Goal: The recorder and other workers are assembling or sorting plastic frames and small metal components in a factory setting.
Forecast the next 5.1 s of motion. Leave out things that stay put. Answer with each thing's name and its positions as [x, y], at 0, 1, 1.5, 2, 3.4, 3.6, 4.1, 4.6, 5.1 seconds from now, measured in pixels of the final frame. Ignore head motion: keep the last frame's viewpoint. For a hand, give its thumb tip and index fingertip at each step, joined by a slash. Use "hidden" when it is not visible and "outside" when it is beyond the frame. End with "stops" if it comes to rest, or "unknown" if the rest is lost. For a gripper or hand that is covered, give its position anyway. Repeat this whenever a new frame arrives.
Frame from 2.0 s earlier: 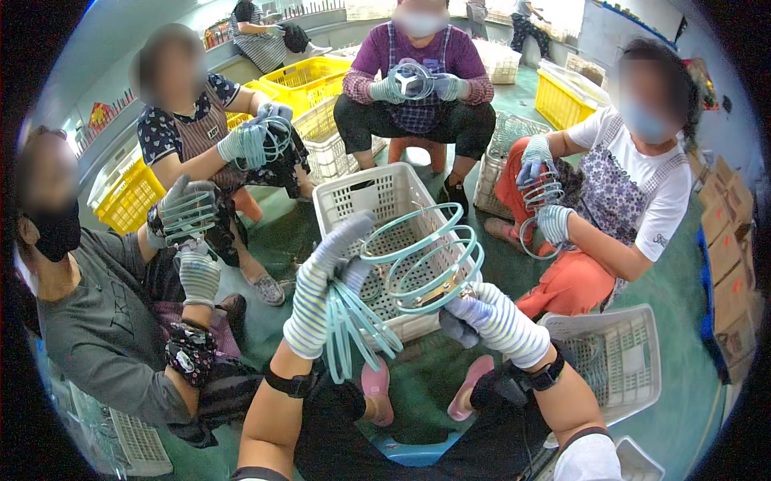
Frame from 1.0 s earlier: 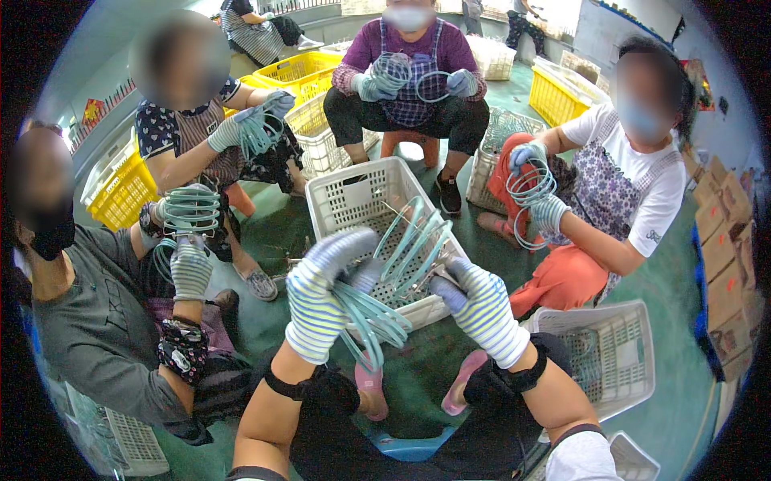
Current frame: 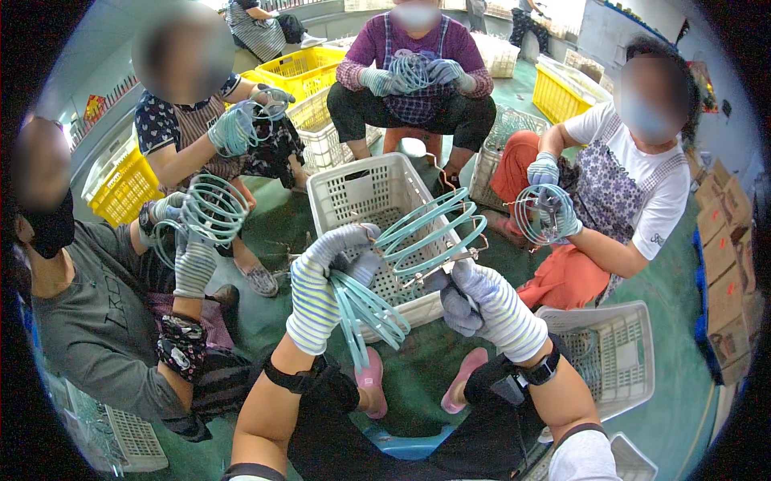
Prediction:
wire rack loaded with teal rings: [434, 234] [514, 229] [514, 228] [423, 265] [428, 258] [427, 265] [422, 269] [427, 264] [419, 268]
bunch of teal rings: [365, 315] [303, 317] [303, 325] [306, 331] [348, 349] [338, 353] [315, 331] [314, 336] [302, 348]
left hand: [374, 255]/[371, 234] [299, 236]/[337, 214] [355, 265]/[375, 259] [346, 257]/[353, 241] [374, 295]/[393, 269] [370, 296]/[389, 270] [349, 273]/[352, 259] [354, 289]/[357, 272] [349, 303]/[356, 284]
right hand: [467, 265]/[441, 289] [481, 258]/[462, 255] [481, 256]/[463, 254] [447, 298]/[446, 273] [445, 296]/[437, 292] [444, 300]/[431, 287] [443, 302]/[432, 294] [449, 301]/[428, 293] [452, 306]/[443, 310]

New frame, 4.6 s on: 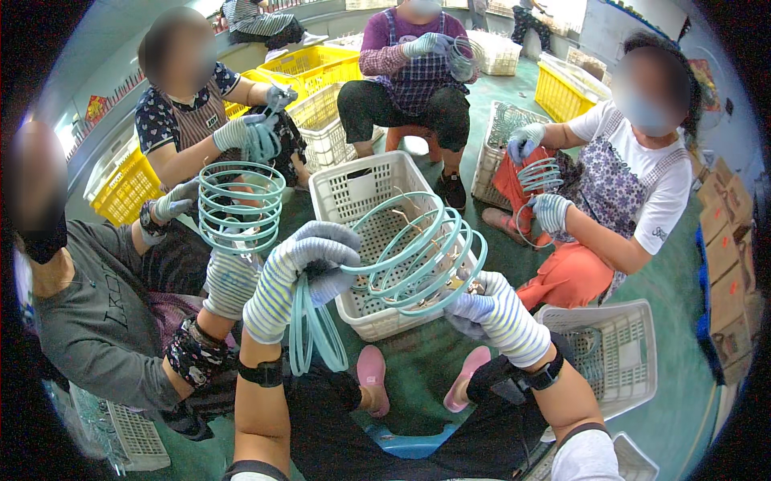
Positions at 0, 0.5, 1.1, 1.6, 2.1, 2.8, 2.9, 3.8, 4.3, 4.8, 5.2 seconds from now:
wire rack loaded with teal rings: [428, 259] [420, 263] [298, 380] [244, 447] [274, 411] [288, 326] [353, 336] [418, 319] [462, 248] stops
bunch of teal rings: [313, 331] [301, 343] outside outside outside hidden hidden [333, 406] [364, 319] [379, 311] [386, 320]
wire rack loaded with teal rings: [241, 207] [241, 207] [241, 207] [245, 242] [465, 214] [633, 361] [622, 364] [599, 359] [586, 355] stops
left hand: [354, 283]/[357, 267] [348, 298]/[355, 278] outside/[234, 468] [244, 478]/[225, 474] [240, 424]/[258, 397] [419, 291]/[420, 285] [390, 304]/[396, 292] [308, 312]/[313, 314] [411, 257]/[417, 237] [403, 263]/[410, 241] [406, 269]/[414, 244]
right hand: [449, 296]/[429, 288] [453, 301]/[444, 305] [278, 339]/[267, 299] [271, 365]/[247, 339] [380, 279]/[384, 245] [612, 356]/[608, 357] [593, 351]/[587, 353] [574, 333]/[572, 329] [486, 294]/[481, 275] [486, 280]/[486, 264] [488, 283]/[487, 267]

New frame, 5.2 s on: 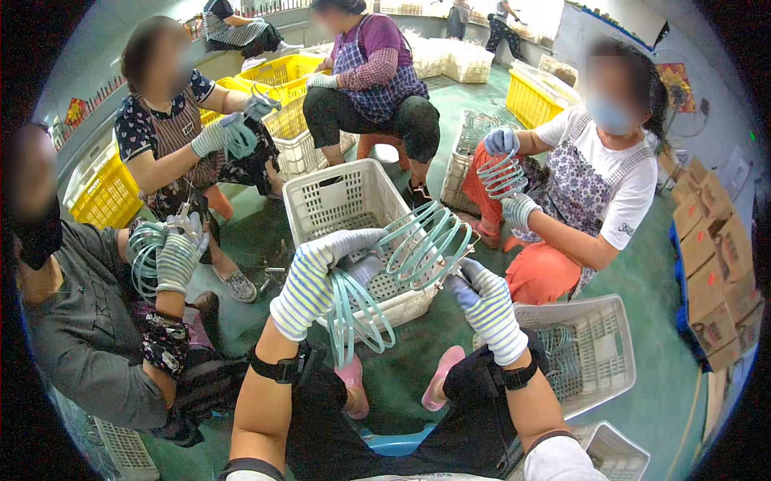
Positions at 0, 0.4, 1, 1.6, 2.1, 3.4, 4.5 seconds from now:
wire rack loaded with teal rings: [428, 244] [427, 244] [436, 231] [471, 236] [490, 217] [393, 244] [418, 274]
bunch of teal rings: [355, 315] [372, 313] [372, 305] [378, 309] [289, 282] [302, 304] [331, 337]
left hand: [373, 267]/[380, 243] [376, 263]/[385, 232] [369, 253]/[371, 223] [366, 257]/[379, 233] [307, 208]/[323, 193] [331, 258]/[341, 237] [352, 281]/[365, 266]
right hand: [453, 280]/[452, 265] [448, 279]/[444, 272] [457, 268]/[442, 287] [434, 283]/[415, 279] [448, 251]/[434, 252] [421, 285]/[425, 264] [449, 311]/[445, 296]

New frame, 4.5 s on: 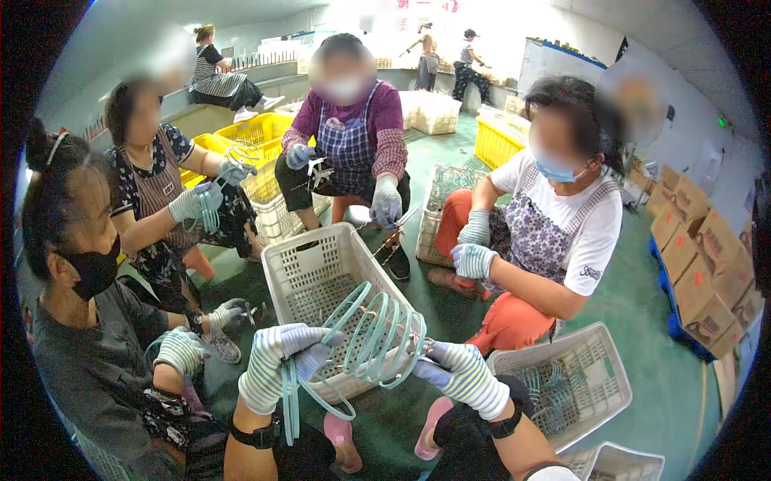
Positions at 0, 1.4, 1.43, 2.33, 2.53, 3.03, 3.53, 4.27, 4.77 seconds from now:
wire rack loaded with teal rings: [383, 337] [402, 329] [401, 329] [402, 335] [399, 339] [404, 326] [399, 320] [634, 319] hidden
bunch of teal rings: [307, 394] [296, 397] [296, 397] [302, 407] [294, 408] [309, 403] [320, 405] [235, 365] [186, 360]
left hand: [323, 347]/[332, 333] [328, 363]/[338, 336] [327, 364]/[337, 338] [333, 378]/[336, 351] [332, 384]/[336, 357] [333, 366]/[343, 343] [333, 355]/[348, 332] [228, 299]/[236, 279] [174, 284]/[203, 280]
right hand: [417, 366]/[412, 352] [434, 368]/[425, 343] [434, 368]/[425, 344] [433, 376]/[423, 352] [432, 377]/[424, 352] [433, 361]/[425, 341] [426, 356]/[421, 340] [614, 355]/[591, 361] [569, 403]/[569, 403]

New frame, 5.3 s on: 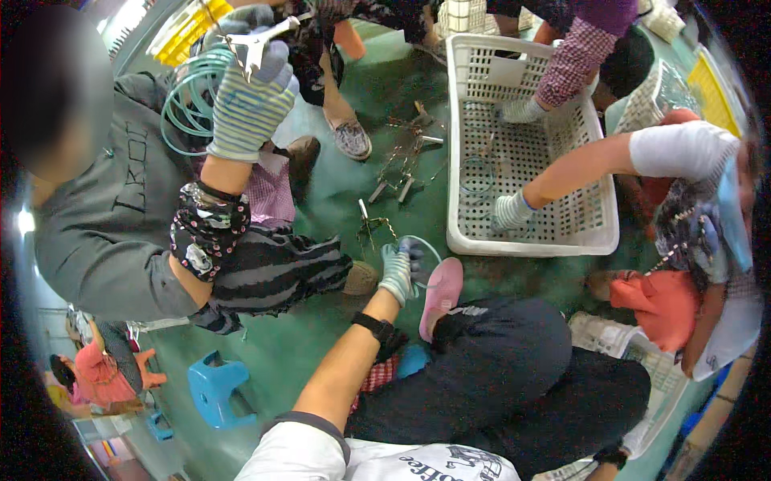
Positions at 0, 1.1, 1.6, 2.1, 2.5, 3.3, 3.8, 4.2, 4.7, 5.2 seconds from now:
bunch of teal rings: [412, 262] [374, 373] outside [430, 450] [321, 249] [425, 201] [405, 175] [375, 228] [626, 313] [609, 266]
three-pronged metal rack: [373, 226] [430, 228] hidden outside hidden hidden hidden hidden hidden hidden
three-pronged metal rack: [383, 180] [383, 180] [383, 180] [383, 180] [383, 180] [399, 187] [403, 173] [442, 144] [702, 294] [695, 302]
left hand: [406, 237]/[415, 245] [400, 325]/[411, 308] outside [525, 403]/[527, 379] [329, 195]/[366, 203] [419, 180]/[417, 176] [389, 161]/[395, 170] [378, 141]/[397, 164] [691, 253]/[693, 237] [658, 189]/[658, 180]
right hand: [643, 415]/[631, 419] [642, 459]/[645, 433] outside outside unknown

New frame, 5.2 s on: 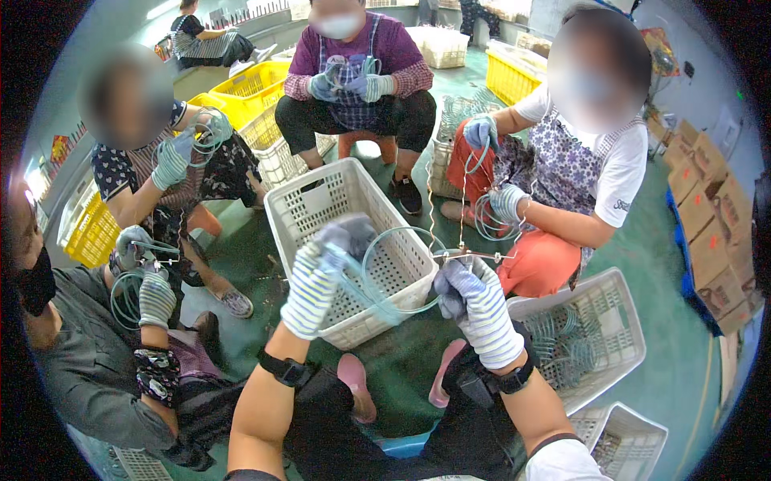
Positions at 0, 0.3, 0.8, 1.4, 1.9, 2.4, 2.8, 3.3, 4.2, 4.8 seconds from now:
bunch of teal rings: [355, 283] [260, 298] [286, 324] [280, 334] [381, 363] [347, 354] [353, 354] [364, 333] [326, 345] [293, 307]
three-pronged metal rack: [464, 254] [475, 250] [467, 255] [407, 301] [436, 265] [408, 307] [399, 277] [408, 279] [473, 249] [400, 293]
left hand: [345, 230]/[363, 221] [263, 221]/[316, 220] [326, 252]/[342, 244] [321, 274]/[330, 263] [384, 321]/[403, 277] [340, 300]/[328, 250] [377, 329]/[341, 267] [375, 305]/[364, 270] [343, 302]/[354, 279] [264, 255]/[280, 247]
right hand: [452, 264]/[444, 268] [460, 261]/[453, 262] [452, 268]/[448, 246] [416, 315]/[410, 287] [430, 286]/[431, 268] [419, 324]/[396, 316] [411, 288]/[398, 299] [416, 285]/[407, 321] [444, 266]/[428, 266] [413, 314]/[405, 284]

